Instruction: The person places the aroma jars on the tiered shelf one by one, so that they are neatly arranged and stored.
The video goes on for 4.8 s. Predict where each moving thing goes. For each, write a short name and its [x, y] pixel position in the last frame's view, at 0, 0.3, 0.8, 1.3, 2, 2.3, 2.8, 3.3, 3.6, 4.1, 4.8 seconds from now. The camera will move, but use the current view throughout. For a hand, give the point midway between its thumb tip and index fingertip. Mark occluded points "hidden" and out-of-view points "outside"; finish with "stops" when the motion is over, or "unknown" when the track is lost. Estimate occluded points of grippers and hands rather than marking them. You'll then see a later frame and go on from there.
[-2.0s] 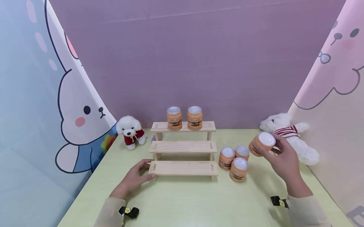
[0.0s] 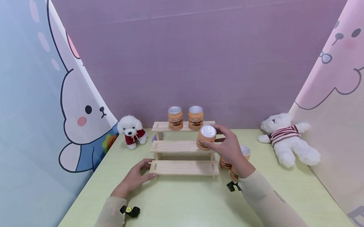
orange aroma jar with silver top: [206, 137] [200, 138] [192, 138] [183, 140] [180, 140] [178, 140] [173, 139] stops
right hand: [206, 134] [199, 135] [190, 135] [183, 136] [181, 137] [179, 139] [175, 139] [174, 139] [174, 139] [178, 139] [197, 143]

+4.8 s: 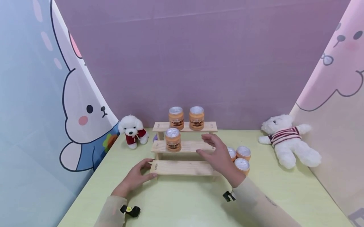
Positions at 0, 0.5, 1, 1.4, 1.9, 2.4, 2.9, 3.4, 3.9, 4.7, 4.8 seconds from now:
right hand: [198, 144] [212, 150] [225, 154] [236, 155] [246, 155] [246, 158] [243, 162] [239, 165] stops

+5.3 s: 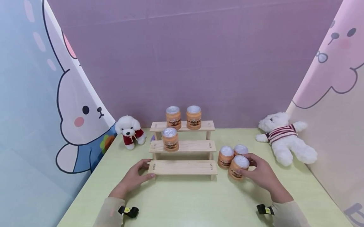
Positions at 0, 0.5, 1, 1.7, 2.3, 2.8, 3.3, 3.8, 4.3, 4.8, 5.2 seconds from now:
orange aroma jar with silver top: [239, 167] [238, 161] [235, 152] [228, 143] [218, 141] [206, 143] [200, 140] [197, 139] stops
right hand: [238, 164] [238, 157] [235, 148] [229, 140] [218, 137] [206, 139] [199, 136] [196, 134] [196, 137] stops

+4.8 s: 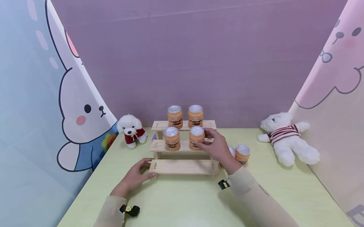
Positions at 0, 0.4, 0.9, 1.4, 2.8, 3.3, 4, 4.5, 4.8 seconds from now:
right hand: [198, 137] [198, 137] [202, 137] [216, 142] [247, 150] [244, 153] stops

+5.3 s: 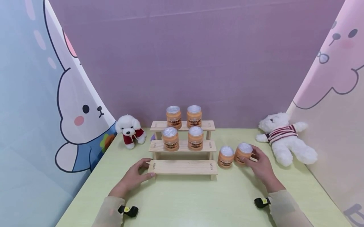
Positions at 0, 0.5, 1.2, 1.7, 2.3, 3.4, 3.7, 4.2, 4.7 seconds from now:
orange aroma jar with silver top: [243, 154] [245, 151] [243, 147] [235, 146] [219, 152] [190, 161] [184, 161] [177, 162] [175, 162]
right hand: [244, 151] [247, 148] [244, 145] [236, 145] [219, 149] [188, 159] [182, 160] [175, 161] [173, 161]

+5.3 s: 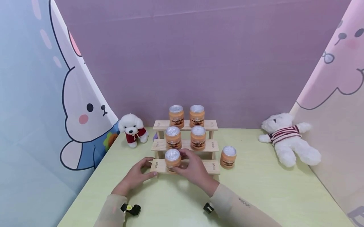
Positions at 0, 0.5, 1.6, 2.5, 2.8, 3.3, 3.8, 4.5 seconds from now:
right hand: [175, 161] [174, 161] [182, 160] [224, 153] [234, 149] [234, 152] [229, 155] [228, 157]

